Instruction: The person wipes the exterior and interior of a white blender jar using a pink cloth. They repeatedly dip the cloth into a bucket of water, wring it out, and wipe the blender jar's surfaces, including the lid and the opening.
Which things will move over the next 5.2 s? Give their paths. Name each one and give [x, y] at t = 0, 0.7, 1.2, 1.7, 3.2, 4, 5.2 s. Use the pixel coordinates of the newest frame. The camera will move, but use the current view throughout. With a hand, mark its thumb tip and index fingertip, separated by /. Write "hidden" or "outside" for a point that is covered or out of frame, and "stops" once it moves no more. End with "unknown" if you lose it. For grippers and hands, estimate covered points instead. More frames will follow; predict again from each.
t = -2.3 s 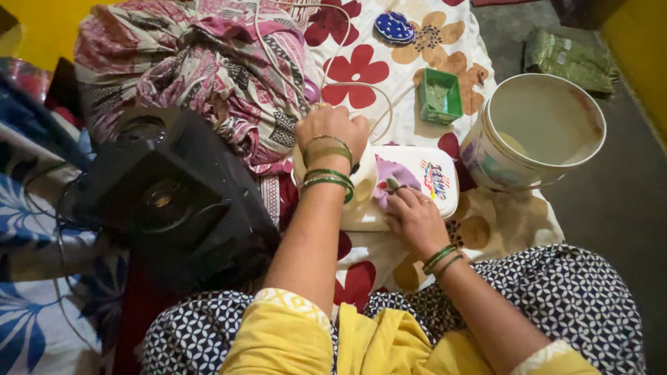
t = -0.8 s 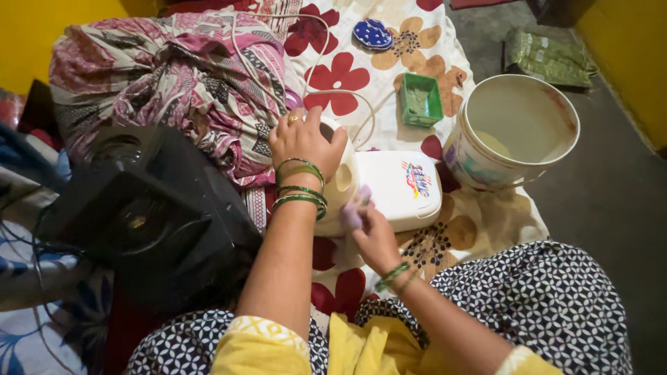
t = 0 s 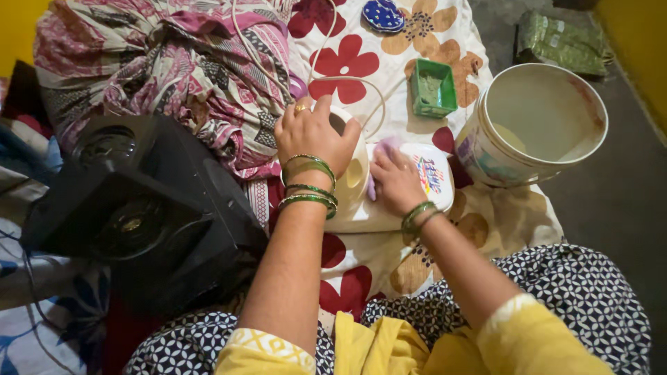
pink cloth: [384, 154] [382, 175] [337, 217] [390, 217] [417, 147] [392, 213] [376, 154]
left hand: [352, 120]/[326, 99] [352, 106]/[326, 92] [353, 98]/[327, 85] [354, 92]/[329, 87] [352, 91]/[325, 86] [349, 98]/[325, 89] [350, 117]/[323, 103]
right hand: [378, 183]/[369, 163] [394, 173]/[390, 152] [350, 250]/[330, 232] [417, 242]/[396, 226] [424, 151]/[427, 149] [373, 235]/[392, 210] [375, 193]/[376, 161]

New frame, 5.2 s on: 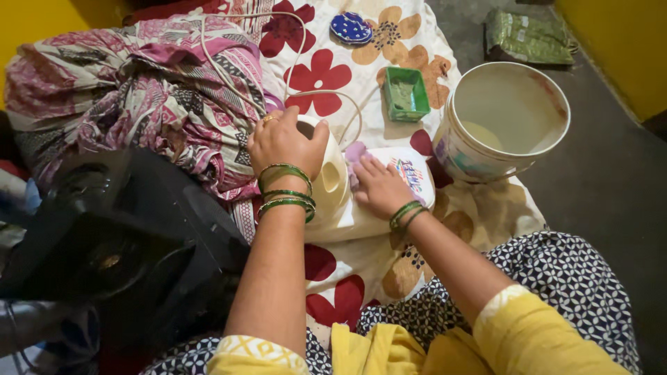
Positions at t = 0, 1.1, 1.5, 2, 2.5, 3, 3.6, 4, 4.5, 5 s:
pink cloth: [355, 156] [502, 85] [495, 125] [466, 133] [481, 115] [499, 94] [511, 90] [509, 69] [498, 84] [522, 130]
left hand: [322, 123]/[295, 112] [446, 136]/[440, 98] [488, 106]/[490, 98] [462, 151]/[451, 148] [463, 111]/[461, 113] [502, 77]/[503, 77] [499, 72]/[492, 67] [480, 85]/[485, 77] [477, 79]/[499, 76] [507, 98]/[555, 70]
right hand: [358, 195]/[357, 163] [510, 87]/[520, 62] [509, 121]/[513, 97] [470, 155]/[466, 149] [480, 131]/[478, 121] [479, 104]/[480, 97] [527, 87]/[519, 72] [548, 58]/[540, 49] [507, 82]/[490, 82] [501, 122]/[503, 123]

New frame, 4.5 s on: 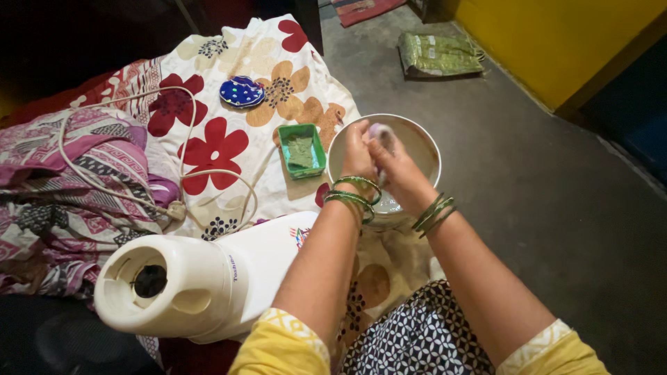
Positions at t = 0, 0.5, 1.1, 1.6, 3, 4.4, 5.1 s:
pink cloth: [379, 136] [404, 184] [382, 150] [381, 177] hidden [333, 157] [264, 189]
left hand: [363, 131]/[385, 124] [381, 156]/[411, 127] [377, 155]/[371, 125] [381, 149]/[388, 131] [372, 133]/[371, 135] [324, 147]/[331, 148] [222, 225]/[215, 215]
right hand: [376, 142]/[370, 136] [383, 179]/[386, 179] [377, 165]/[380, 157] [380, 180]/[385, 177] [377, 150]/[383, 144] [326, 185]/[348, 148] [303, 151]/[308, 151]

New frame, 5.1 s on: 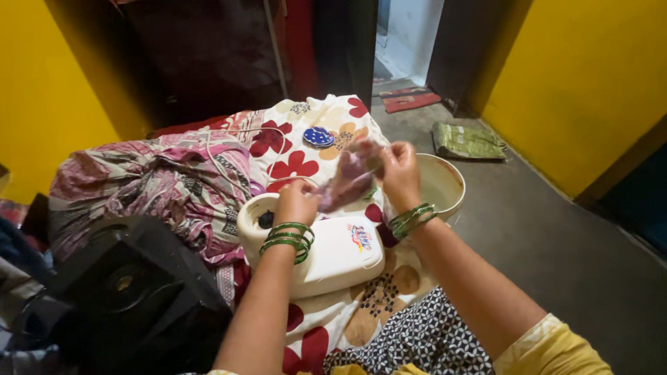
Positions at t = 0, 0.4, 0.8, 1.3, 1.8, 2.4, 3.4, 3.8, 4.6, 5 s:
pink cloth: [350, 175] [339, 208] [277, 201] [271, 191] [273, 201] [269, 197] [265, 210] [270, 199] [271, 220] [282, 209]
left hand: [318, 197]/[312, 192] [317, 208]/[308, 185] [245, 177]/[264, 171] [276, 215]/[263, 197] [254, 190]/[259, 193] [278, 208]/[269, 211] [272, 212]/[266, 218] [281, 206]/[269, 200] [285, 236]/[257, 224] [294, 219]/[281, 220]
right hand: [380, 151]/[382, 153] [338, 171]/[337, 168] [306, 164]/[303, 171] [290, 198]/[289, 201] [286, 199]/[287, 199] [286, 197]/[287, 202] stops

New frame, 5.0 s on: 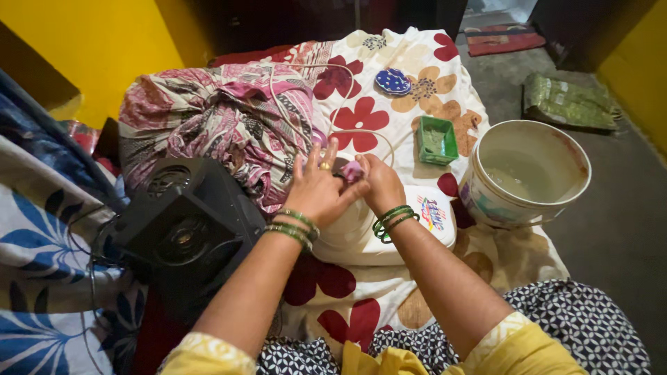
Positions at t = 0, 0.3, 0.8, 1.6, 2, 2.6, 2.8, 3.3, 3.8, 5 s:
pink cloth: [350, 172] [338, 162] [323, 180] [334, 149] [342, 149] [339, 152] [338, 151] [336, 154] [338, 155] hidden
left hand: [365, 188]/[347, 183] [360, 170]/[333, 161] [308, 175]/[302, 178] [326, 160]/[324, 168] [327, 159]/[324, 161] [326, 156]/[324, 158] [328, 158]/[321, 156] [323, 163]/[320, 168] [325, 161]/[322, 161] [301, 177]/[314, 188]
right hand: [360, 156]/[359, 166] [360, 158]/[361, 168] [359, 158]/[361, 167] [347, 155]/[350, 152] [347, 160]/[349, 156] [345, 159]/[348, 156] [344, 158]/[347, 155] [344, 159]/[346, 157] [344, 161]/[348, 157] [348, 158]/[352, 154]

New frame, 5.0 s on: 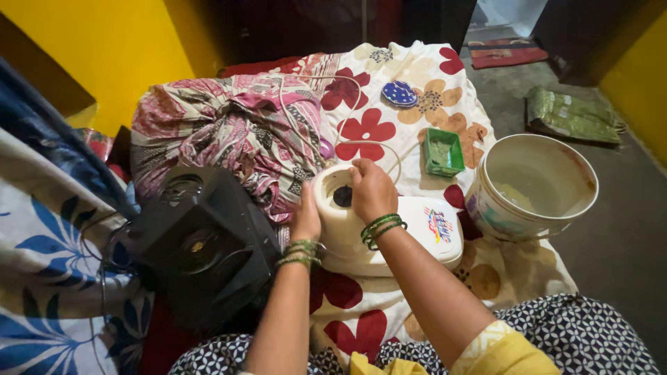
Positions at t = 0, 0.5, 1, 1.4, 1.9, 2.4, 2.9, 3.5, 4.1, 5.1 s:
pink cloth: hidden [331, 260] [393, 221] [414, 210] [360, 195] [374, 189] [375, 208] [378, 217] [391, 226] [364, 184]
left hand: [304, 185]/[317, 197] [322, 229]/[316, 212] [358, 213]/[370, 201] [347, 174]/[335, 163] [341, 173]/[338, 160] [355, 158]/[338, 167] [360, 159]/[339, 165] [356, 163]/[338, 162] stops
right hand: [351, 167]/[355, 163] [373, 220]/[374, 203] [422, 202]/[424, 195] [428, 214]/[421, 189] [355, 175]/[354, 158] [369, 216]/[379, 189] [383, 184]/[372, 175] [373, 233]/[390, 201] [390, 242]/[397, 226] [372, 165]/[357, 161]

